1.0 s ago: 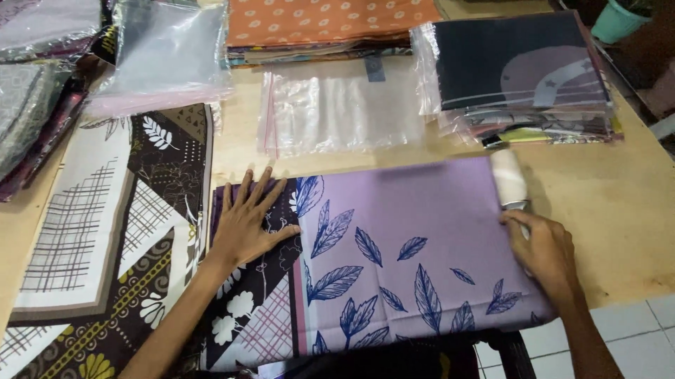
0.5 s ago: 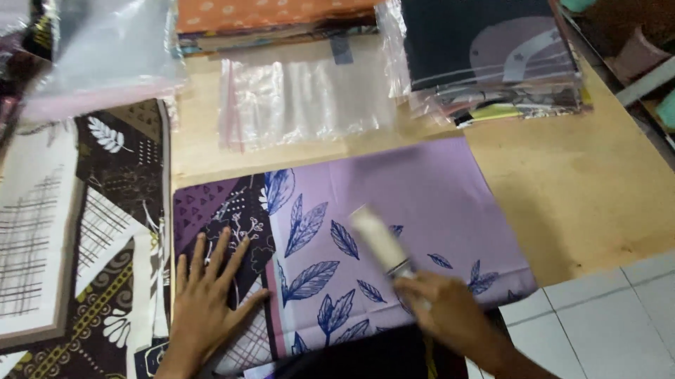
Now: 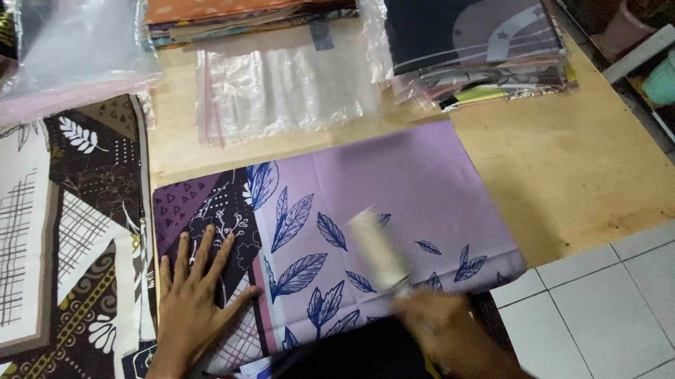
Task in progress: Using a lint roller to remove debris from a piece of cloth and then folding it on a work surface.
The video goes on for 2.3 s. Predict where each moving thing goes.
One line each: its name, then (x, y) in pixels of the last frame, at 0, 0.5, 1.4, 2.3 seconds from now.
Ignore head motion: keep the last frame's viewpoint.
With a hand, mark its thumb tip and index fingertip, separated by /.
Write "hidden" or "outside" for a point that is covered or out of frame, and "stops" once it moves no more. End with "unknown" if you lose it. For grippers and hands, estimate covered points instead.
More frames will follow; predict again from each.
white lint roller: (385, 258) (517, 225) (419, 228) (230, 269)
left hand: (255, 291)/(229, 234) (256, 295)/(228, 235) (334, 346)/(336, 288) (263, 336)/(267, 301)
right hand: (402, 315)/(390, 304) (515, 268)/(507, 258) (457, 256)/(457, 247) (277, 255)/(256, 242)

